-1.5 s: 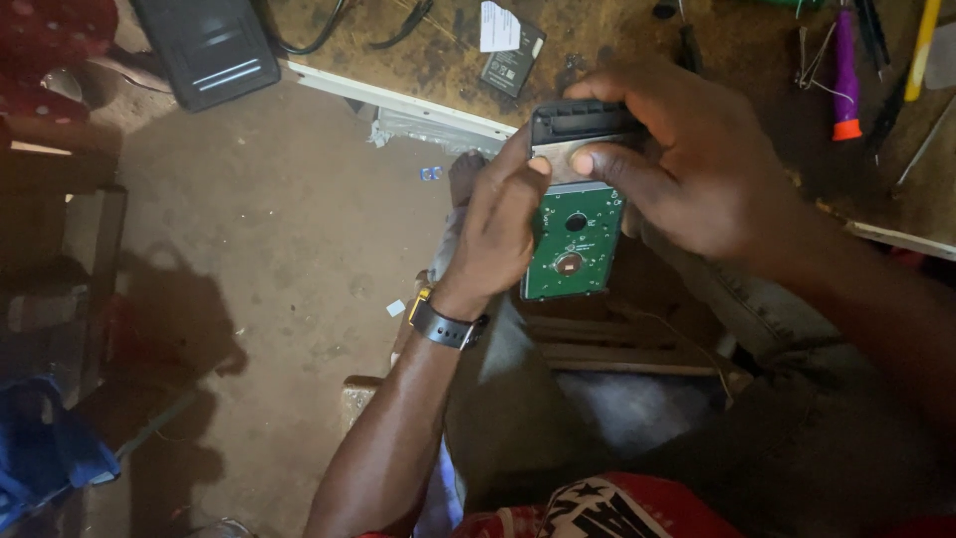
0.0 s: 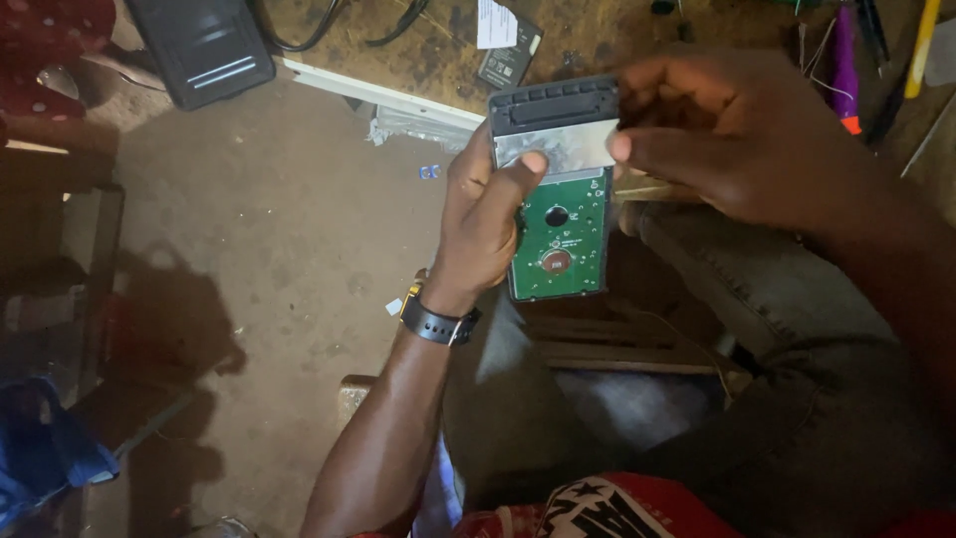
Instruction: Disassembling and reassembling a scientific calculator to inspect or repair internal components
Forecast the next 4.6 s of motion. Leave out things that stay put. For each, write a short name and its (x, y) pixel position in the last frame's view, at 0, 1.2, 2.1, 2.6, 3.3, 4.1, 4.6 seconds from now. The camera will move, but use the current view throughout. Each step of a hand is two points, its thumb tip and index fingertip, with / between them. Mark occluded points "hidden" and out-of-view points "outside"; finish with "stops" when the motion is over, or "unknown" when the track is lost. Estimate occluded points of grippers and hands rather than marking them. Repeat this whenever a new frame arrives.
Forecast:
black scientific calculator with exposed green circuit board: (557, 188) (533, 166) (625, 126) (578, 170) (577, 163) (572, 167) (578, 152)
left hand: (535, 149)/(554, 115) (504, 123)/(508, 88) (546, 151)/(490, 53) (567, 153)/(492, 83) (568, 156)/(495, 84) (564, 153)/(496, 96) (490, 141)/(451, 43)
right hand: (615, 151)/(596, 118) (542, 175)/(535, 120) (665, 95)/(559, 116) (592, 166)/(535, 158) (614, 150)/(534, 145) (596, 155)/(531, 158) (604, 132)/(518, 126)

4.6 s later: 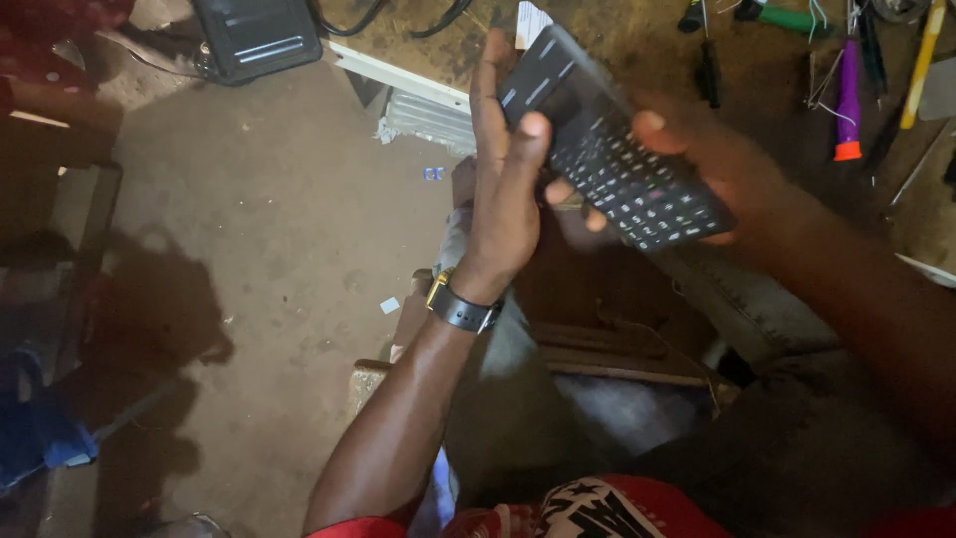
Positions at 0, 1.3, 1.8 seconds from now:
black scientific calculator with exposed green circuit board: (609, 146) (563, 177) (583, 186)
left hand: (532, 128)/(491, 38) (500, 109)/(598, 116) (508, 112)/(636, 146)
right hand: (641, 126)/(551, 120) (690, 99)/(718, 80) (854, 315)/(896, 319)

